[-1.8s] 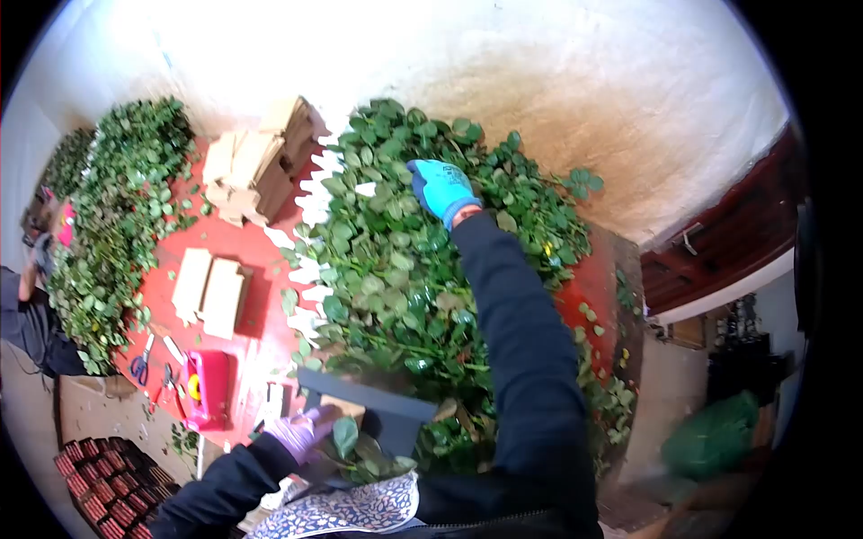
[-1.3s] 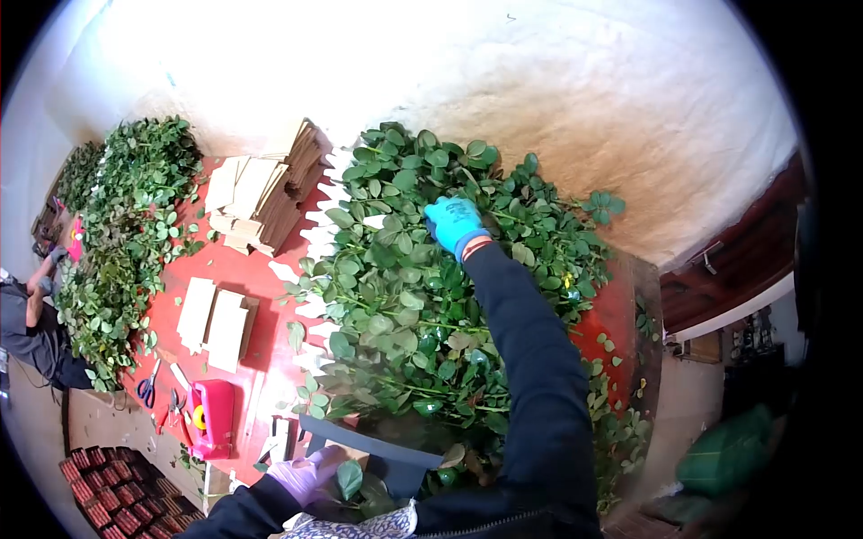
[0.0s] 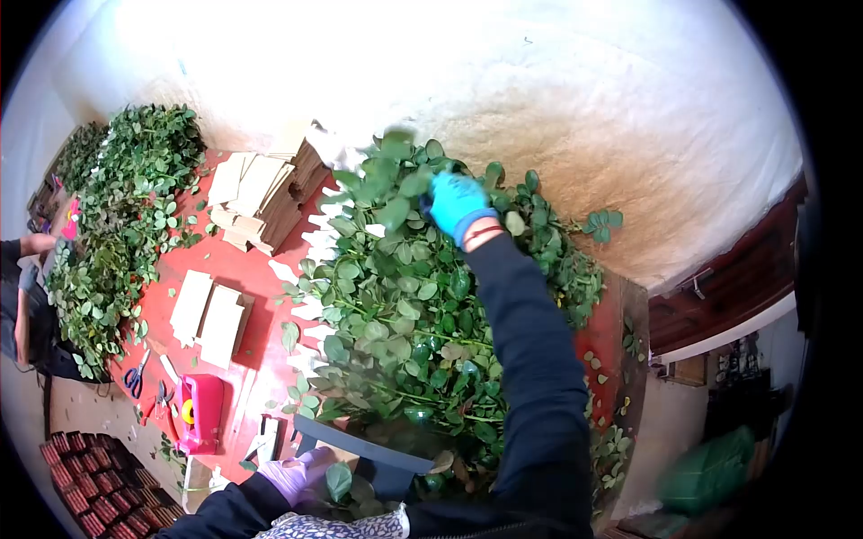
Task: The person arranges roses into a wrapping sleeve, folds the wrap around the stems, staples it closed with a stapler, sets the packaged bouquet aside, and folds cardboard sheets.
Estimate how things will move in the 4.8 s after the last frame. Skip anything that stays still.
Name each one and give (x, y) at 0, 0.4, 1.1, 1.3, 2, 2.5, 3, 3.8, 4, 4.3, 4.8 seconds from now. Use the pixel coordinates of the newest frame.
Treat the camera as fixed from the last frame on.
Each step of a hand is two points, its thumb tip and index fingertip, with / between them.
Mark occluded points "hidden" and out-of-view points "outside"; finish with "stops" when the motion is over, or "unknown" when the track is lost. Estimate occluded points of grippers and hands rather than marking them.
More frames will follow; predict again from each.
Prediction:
pair of leafy roses: (402, 189) (393, 208) (703, 231) (596, 304) (549, 313) (391, 481) (408, 479) (392, 486) (393, 486) (375, 497) (379, 490)
left hand: (313, 499)/(332, 464) (311, 496)/(334, 462) (313, 499)/(303, 488) (313, 499)/(304, 487) (313, 493)/(304, 481) (312, 490)/(306, 479) (328, 493)/(330, 483) stops
right hand: (426, 196)/(432, 184) (425, 228)/(420, 216) (668, 288)/(671, 247) (668, 348)/(680, 298) (564, 321)/(567, 307) (412, 500)/(396, 479) (423, 486)/(412, 469) (420, 495)/(420, 478) (432, 502)/(436, 478) (410, 516)/(417, 504) (411, 494)/(413, 491)

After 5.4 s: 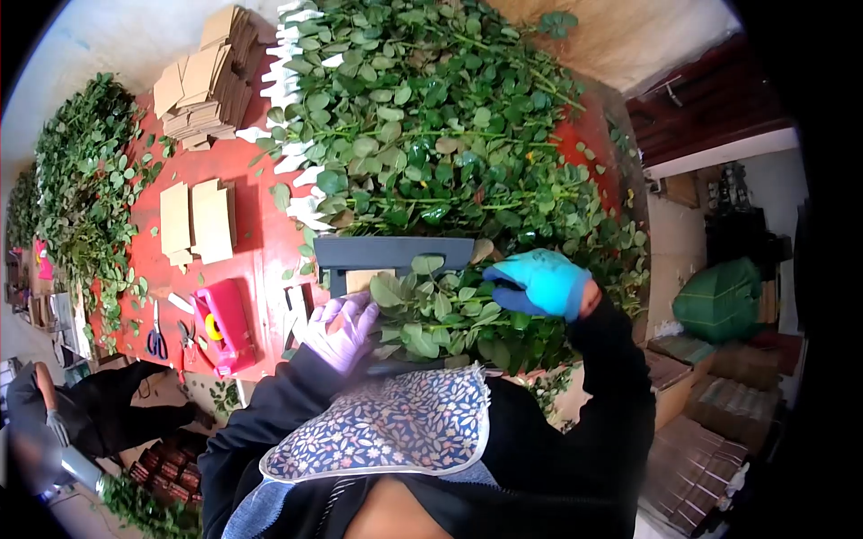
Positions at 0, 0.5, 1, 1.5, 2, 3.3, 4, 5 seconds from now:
long-stemmed leafy rose: hidden (416, 19) (399, 21) (422, 24) (447, 283) stops
long-stemmed leafy rose: hidden hidden hidden hidden hidden hidden (409, 50) (436, 30)
right hand: (497, 302)/(488, 276) (449, 47)/(446, 33) (435, 33)/(434, 24) (489, 48)/(478, 44) (523, 269)/(515, 259) (466, 77)/(462, 58) (455, 64)/(447, 53) (488, 58)/(485, 38)

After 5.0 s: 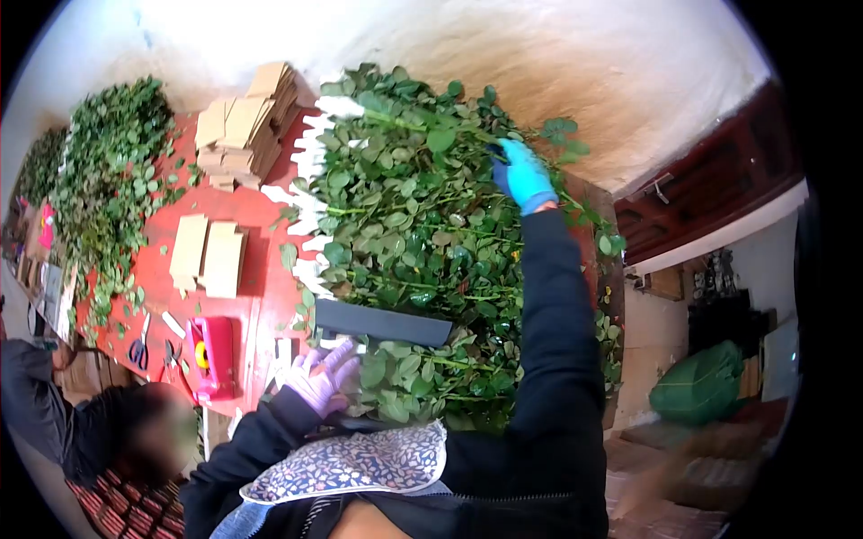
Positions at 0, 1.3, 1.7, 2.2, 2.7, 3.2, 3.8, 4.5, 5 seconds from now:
long-stemmed leafy rose: (452, 132) (432, 364) (411, 358) (418, 358) stops
leafy rose with white net: hidden hidden hidden (382, 216) (382, 216) (385, 235) (433, 142) (398, 101) hidden
right hand: (492, 164)/(492, 145) (499, 375)/(491, 352) (381, 368)/(375, 339) (463, 366)/(455, 334) (423, 196)/(425, 182) (420, 205)/(423, 203) (464, 154)/(460, 149) (423, 98)/(425, 97) (425, 112)/(430, 107)

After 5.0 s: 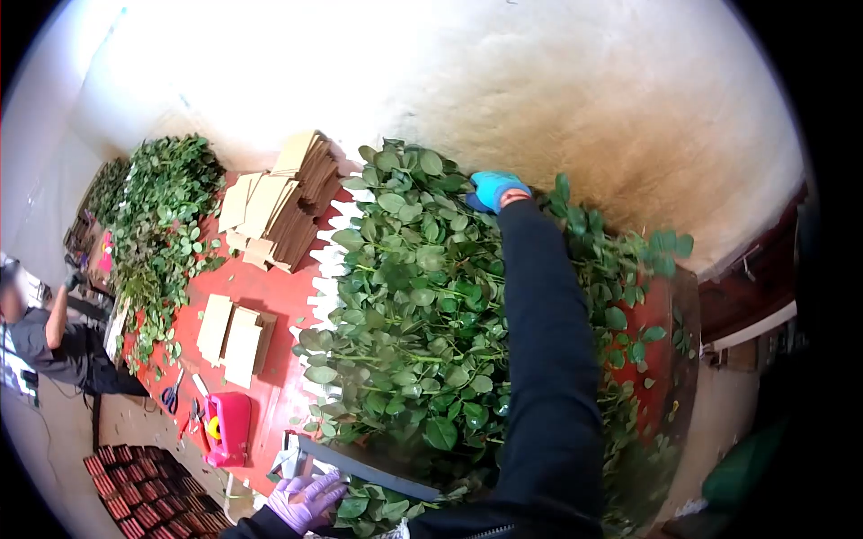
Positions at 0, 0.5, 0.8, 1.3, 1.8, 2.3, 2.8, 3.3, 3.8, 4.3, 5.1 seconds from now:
long-stemmed pink rose: (445, 186) (447, 167) (416, 182) (468, 262) (364, 488) (370, 510) (370, 510) (370, 510) (372, 506) (381, 502) (377, 518)
white mesh bud net: hidden hidden hidden (368, 215) (320, 431) (329, 467) (329, 467) (329, 467) (331, 465) (345, 461) (343, 489)
right hand: (470, 196)/(479, 187) (508, 219)/(504, 197) (504, 227)/(489, 196) (547, 296)/(529, 265) (470, 530)/(442, 510) (413, 530)/(416, 501) (415, 320)/(408, 309) (286, 366)/(274, 334) (355, 498)/(358, 478) (373, 492)/(375, 485) (376, 514)/(368, 500)

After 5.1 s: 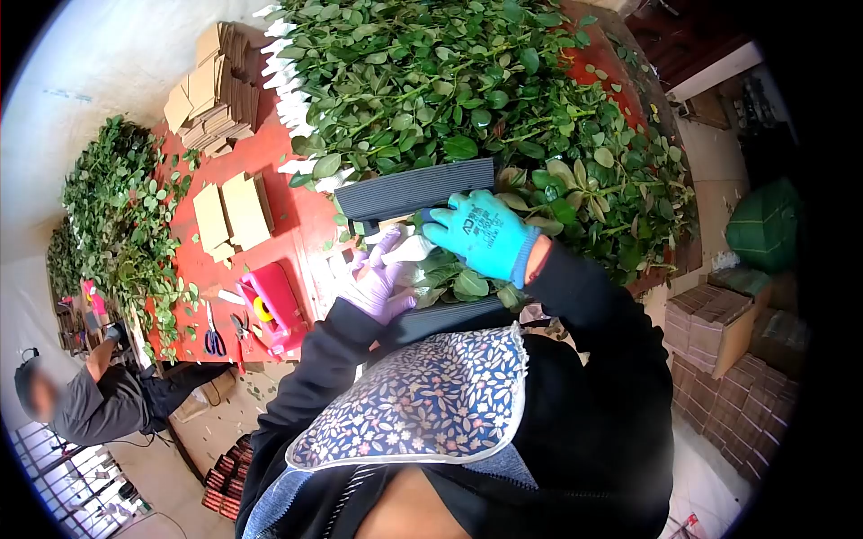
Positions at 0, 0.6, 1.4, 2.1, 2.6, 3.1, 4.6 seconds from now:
long-stemmed pink rose: (458, 229) (452, 223) (444, 223) (438, 225) stops
white mesh bud net: (409, 245) (392, 229) (391, 233) (403, 228) (347, 231) hidden hidden
left hand: (404, 301)/(408, 253) (404, 295)/(399, 250) (326, 272)/(320, 282) (382, 233)/(377, 238) (324, 245)/(324, 248) (383, 259)/(376, 257) (393, 291)/(381, 285)
right hand: (454, 241)/(438, 228) (442, 229)/(439, 220) (444, 226)/(431, 213) (432, 238)/(422, 221) (435, 233)/(426, 216) (433, 250)/(426, 236) (449, 267)/(443, 255)

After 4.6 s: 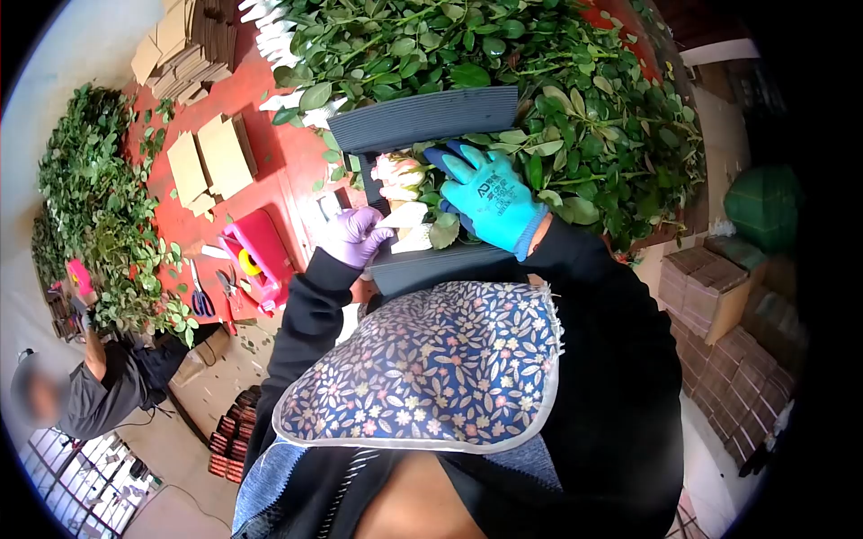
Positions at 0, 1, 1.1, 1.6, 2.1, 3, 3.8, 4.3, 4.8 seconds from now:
white mesh bud net: (411, 240) (417, 240) (414, 241) (313, 323) hidden hidden hidden hidden hidden
left hand: (395, 234)/(381, 227) (402, 248)/(391, 240) (395, 246)/(384, 244) (310, 328)/(304, 332) (345, 235)/(346, 212) (366, 218)/(377, 210) (413, 245)/(411, 204) stops
right hand: (460, 206)/(453, 193) (444, 231)/(445, 224) (445, 232)/(446, 227) (450, 233)/(446, 230) (446, 234)/(444, 228) (438, 235)/(441, 230) (441, 237)/(443, 228) (435, 197)/(433, 188) (437, 180)/(433, 158)

